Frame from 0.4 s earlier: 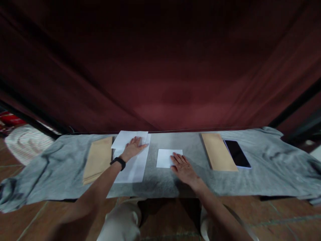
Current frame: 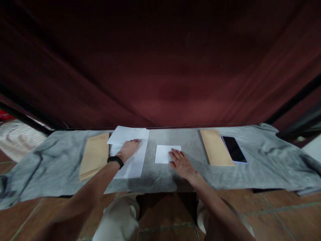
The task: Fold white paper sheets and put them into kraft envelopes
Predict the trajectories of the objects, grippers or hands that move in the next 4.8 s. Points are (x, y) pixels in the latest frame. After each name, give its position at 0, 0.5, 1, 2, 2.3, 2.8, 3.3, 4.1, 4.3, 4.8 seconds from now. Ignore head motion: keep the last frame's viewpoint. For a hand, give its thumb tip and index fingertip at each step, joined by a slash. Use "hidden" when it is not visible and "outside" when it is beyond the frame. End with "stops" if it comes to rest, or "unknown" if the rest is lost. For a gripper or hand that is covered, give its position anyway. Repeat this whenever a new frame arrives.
creased white paper sheet: (127, 137) (129, 146) stops
left hand: (139, 146)/(139, 145) (151, 156)/(146, 155) (167, 159)/(165, 149) (165, 159)/(165, 149) (164, 159)/(162, 149) (159, 156)/(161, 148) (161, 150)/(162, 145) (157, 152)/(156, 145) (159, 152)/(159, 146) (169, 160)/(169, 150)
right hand: (171, 163)/(169, 154) (171, 161)/(169, 154) (170, 159)/(168, 150) (168, 161)/(167, 152) (173, 161)/(173, 151) (172, 165)/(170, 155) (176, 155)/(171, 153) (179, 148)/(175, 145) (180, 148)/(175, 145) (171, 151)/(168, 146)

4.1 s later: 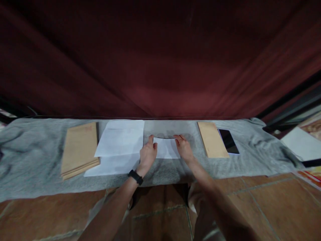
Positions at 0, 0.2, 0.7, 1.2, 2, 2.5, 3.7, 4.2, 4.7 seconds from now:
folded white paper: (166, 148) (166, 149) (166, 149) (166, 149) (166, 149) (166, 149) (165, 150) (167, 146) (170, 142)
left hand: (154, 144)/(153, 137) (156, 144)/(156, 138) (166, 152)/(166, 142) (164, 153)/(163, 142) (163, 156)/(161, 145) (163, 157)/(161, 146) (158, 150)/(155, 139) (155, 146)/(156, 141) (158, 143)/(157, 141)
right hand: (177, 140)/(172, 137) (177, 141)/(172, 137) (169, 144)/(165, 138) (166, 151)/(164, 142) (174, 151)/(175, 141) (173, 152)/(172, 141) (175, 152)/(175, 142) (181, 150)/(176, 140) (176, 143)/(175, 146)

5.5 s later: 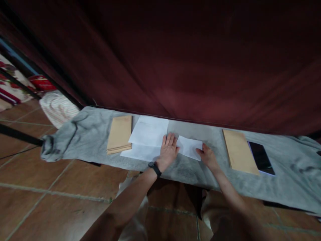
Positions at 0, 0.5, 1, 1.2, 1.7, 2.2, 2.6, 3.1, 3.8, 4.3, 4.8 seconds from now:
folded white paper: (190, 148) (190, 151) (194, 150) (201, 140) stops
kraft envelope: (120, 132) (120, 129) (102, 130) (153, 131) (176, 134) (187, 135) (187, 150) (185, 150) (185, 152) (185, 158) (183, 154)
left hand: (179, 146)/(177, 137) (121, 139)/(108, 136) (117, 135)/(115, 135) (164, 139)/(158, 140) (186, 147)/(179, 145) (196, 166)/(195, 161) (186, 166)/(191, 140) (184, 162)/(194, 143) (185, 162)/(194, 143) (183, 168)/(196, 152) (181, 164)/(193, 146)
right hand: (198, 149)/(197, 148) (198, 151)/(197, 148) (202, 149)/(202, 143) (201, 144)/(201, 139) (195, 146)/(193, 145) (207, 143)/(203, 140) (203, 153)/(198, 151) (203, 155)/(200, 151) (206, 158)/(204, 157) unknown

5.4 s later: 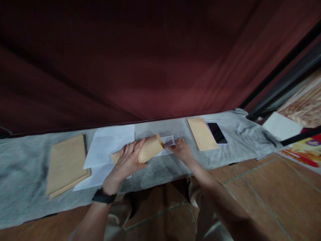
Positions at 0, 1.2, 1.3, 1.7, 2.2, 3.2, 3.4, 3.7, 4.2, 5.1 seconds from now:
folded white paper: (165, 145) (174, 132) (172, 134) (174, 137) (171, 139) (173, 138) (173, 138) (173, 138) hidden hidden
kraft envelope: (139, 151) (137, 149) (137, 149) (137, 149) (143, 149) (149, 149) (148, 148) (148, 148) (159, 129) (160, 142)
left hand: (144, 162)/(144, 140) (144, 159)/(142, 137) (144, 159)/(142, 137) (144, 159)/(143, 138) (150, 159)/(150, 139) (155, 159)/(155, 140) (155, 158)/(154, 139) (154, 158)/(153, 139) (158, 146)/(154, 142) (163, 160)/(158, 155)
right hand: (170, 147)/(176, 143) (184, 132)/(184, 132) (181, 133)/(183, 134) (182, 135)/(184, 136) (174, 137)/(175, 141) (166, 145)/(166, 145) (167, 144)/(168, 138) (166, 144)/(166, 140) (173, 144)/(174, 139) (171, 147)/(170, 143)

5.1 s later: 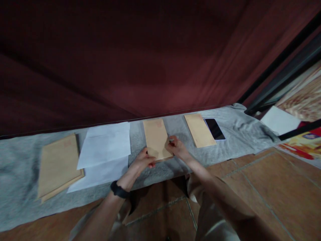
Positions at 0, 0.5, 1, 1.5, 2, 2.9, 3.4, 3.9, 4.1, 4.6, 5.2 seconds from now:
left hand: (159, 158)/(154, 154) (146, 154)/(143, 157) (162, 133)/(163, 126) (162, 151)/(165, 142) (158, 162)/(161, 156) (152, 159)/(144, 145) (155, 158)/(145, 145) unknown
right hand: (168, 145)/(167, 140) (155, 152)/(154, 142) (157, 153)/(155, 143) (168, 151)/(163, 155) (167, 160)/(164, 160) (157, 167)/(155, 155) (159, 162)/(156, 152) (163, 162)/(156, 154) (162, 162)/(155, 154) (156, 167)/(156, 153) (164, 158)/(159, 156)

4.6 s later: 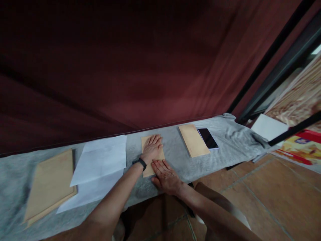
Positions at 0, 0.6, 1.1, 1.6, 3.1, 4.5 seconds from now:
left hand: (161, 145)/(162, 138) (153, 173)/(158, 165) (147, 179)/(157, 170) (146, 177)/(154, 170) (140, 176)/(150, 168) (134, 149)/(129, 141)
right hand: (152, 179)/(152, 165) (160, 170)/(155, 168) (160, 174)/(155, 169) (161, 173)/(157, 171) (165, 167)/(157, 161) (167, 158)/(166, 158)

